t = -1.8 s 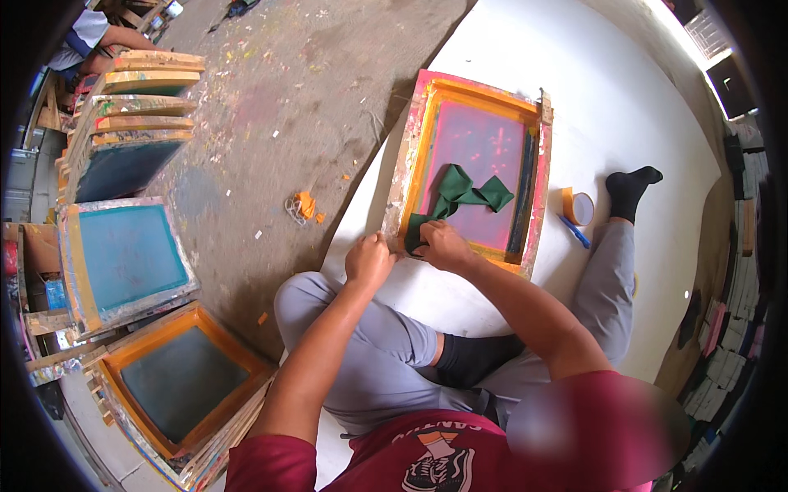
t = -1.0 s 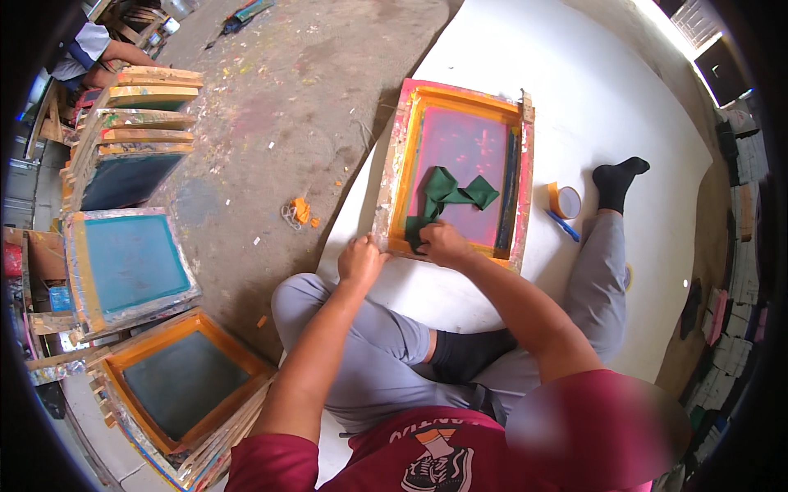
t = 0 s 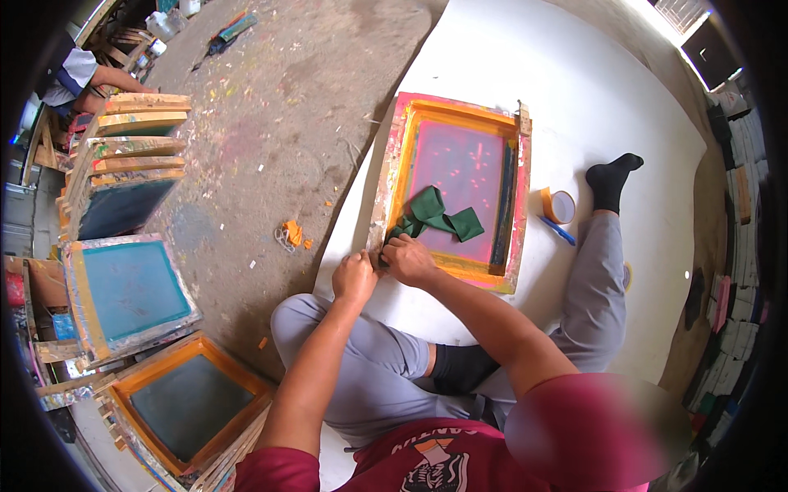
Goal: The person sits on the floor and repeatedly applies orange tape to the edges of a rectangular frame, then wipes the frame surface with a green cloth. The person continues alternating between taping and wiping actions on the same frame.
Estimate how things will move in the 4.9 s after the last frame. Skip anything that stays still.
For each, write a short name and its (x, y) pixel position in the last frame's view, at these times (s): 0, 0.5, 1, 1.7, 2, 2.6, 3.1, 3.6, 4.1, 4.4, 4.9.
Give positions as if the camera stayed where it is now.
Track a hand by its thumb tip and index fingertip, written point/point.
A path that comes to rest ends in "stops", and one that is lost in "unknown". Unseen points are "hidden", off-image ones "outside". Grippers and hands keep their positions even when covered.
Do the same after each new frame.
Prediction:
wooden screen printing frame with pink mesh: (453, 189) (454, 185) (451, 189) (418, 196) (421, 196) (449, 218) (452, 224) stops
green cloth: (433, 218) (432, 218) (460, 166) (437, 178) (437, 178) (437, 178) (471, 224) (396, 178) (397, 262) (397, 268) (411, 267)
left hand: (379, 274)/(363, 255) (384, 276)/(364, 255) (385, 275)/(363, 252) (350, 246)/(320, 239) (360, 250)/(330, 240) (355, 239)/(343, 220) (369, 248)/(352, 230) (372, 251)/(361, 231) (363, 243)/(358, 230) (367, 247)/(358, 230) (369, 249)/(360, 232)
right hand: (388, 260)/(391, 258) (413, 250)/(413, 245) (488, 187)/(497, 162) (454, 266)/(455, 242) (471, 247)/(463, 225) (442, 300)/(455, 278) (461, 240)/(474, 219) (388, 187)/(384, 178) (379, 291)/(382, 286) (386, 277)/(391, 271) (407, 276)/(403, 272)

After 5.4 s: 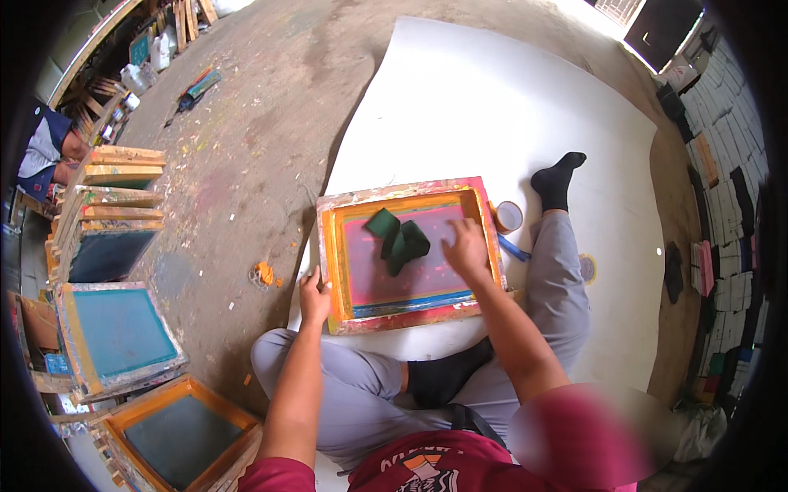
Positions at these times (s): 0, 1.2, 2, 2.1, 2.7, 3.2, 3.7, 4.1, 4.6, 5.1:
roll of orange tape: (506, 216) (483, 220) (428, 286) (429, 285) (454, 267) (495, 272) (501, 307) (497, 302) (510, 283) (524, 293)
left hand: (328, 284)/(317, 266) (407, 248)/(393, 222) (424, 262)/(409, 261) (420, 263)/(404, 262) (401, 248)/(391, 252) (336, 263)/(334, 265) (344, 298)/(341, 303) (339, 287)/(338, 293) (315, 271)/(314, 275) (321, 281)/(319, 285)
right hand: (448, 240)/(451, 221) (472, 214)/(471, 215) (418, 283)/(423, 254) (414, 303)/(431, 260) (449, 280)/(450, 256) (492, 279)/(490, 262) (502, 308)/(509, 298) (495, 305)/(503, 294) (498, 302)/(504, 275) (514, 313)/(518, 284)

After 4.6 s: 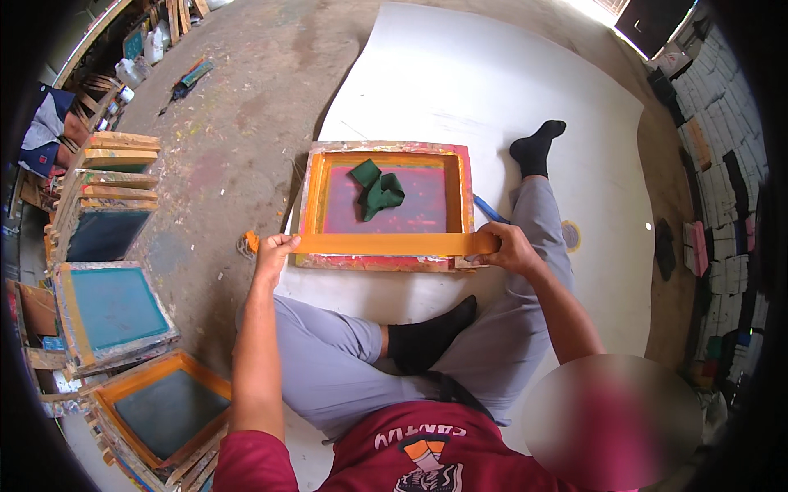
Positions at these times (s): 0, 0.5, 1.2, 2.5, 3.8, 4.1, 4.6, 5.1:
roll of orange tape: (489, 244) (508, 258) stops
blue utility knife: (489, 210) (489, 210) (489, 210) (489, 210) (489, 210) (489, 210) (495, 203) (474, 267)
left hand: (298, 237)/(298, 242) (305, 248)/(304, 254) (317, 257)/(311, 258) (310, 256)/(304, 258) stops
right hand: (477, 262)/(482, 235) (495, 274)/(498, 245) (496, 275)/(500, 253) (495, 275)/(494, 265) (483, 278)/(480, 262) (478, 256)/(481, 236) (498, 214)/(501, 212) (472, 280)/(476, 259)

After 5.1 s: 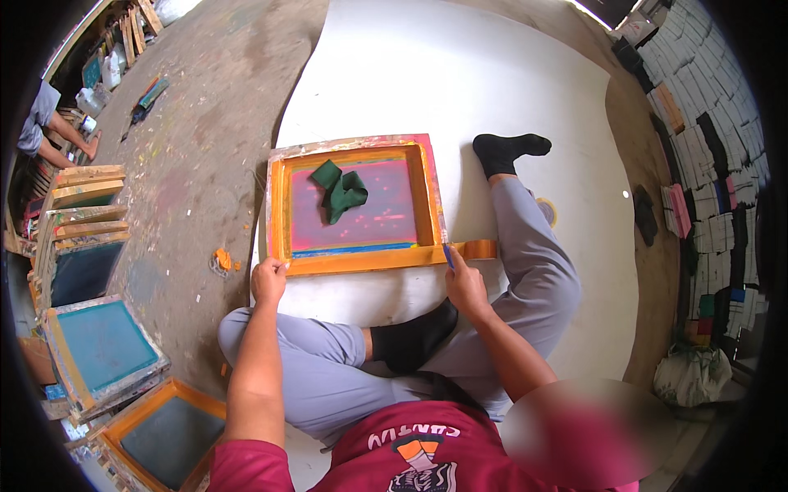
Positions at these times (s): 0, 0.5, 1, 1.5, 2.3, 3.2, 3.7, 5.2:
roll of orange tape: (481, 250) (481, 250) (481, 250) (474, 254) (499, 186) (456, 130) stops
blue utility knife: (449, 258) (448, 258) (450, 271) (473, 240) (509, 176) (465, 160) stops
strip of orange tape: hidden hidden hidden (370, 258) (344, 255) (343, 215) (313, 201) (313, 217)
left hand: (287, 264)/(279, 268) (288, 264)/(280, 268) (288, 262)/(281, 266) (288, 261)/(280, 265) (279, 264)/(273, 268) (305, 214)/(297, 218) (306, 195)/(295, 192) (200, 232)/(195, 234)
right hand: (450, 270)/(451, 248) (450, 272)/(448, 248) (450, 285)/(449, 261) (470, 248)/(479, 235) (500, 185)/(505, 189) (430, 169)/(437, 156) (334, 209)/(315, 194) (433, 199)/(435, 200)

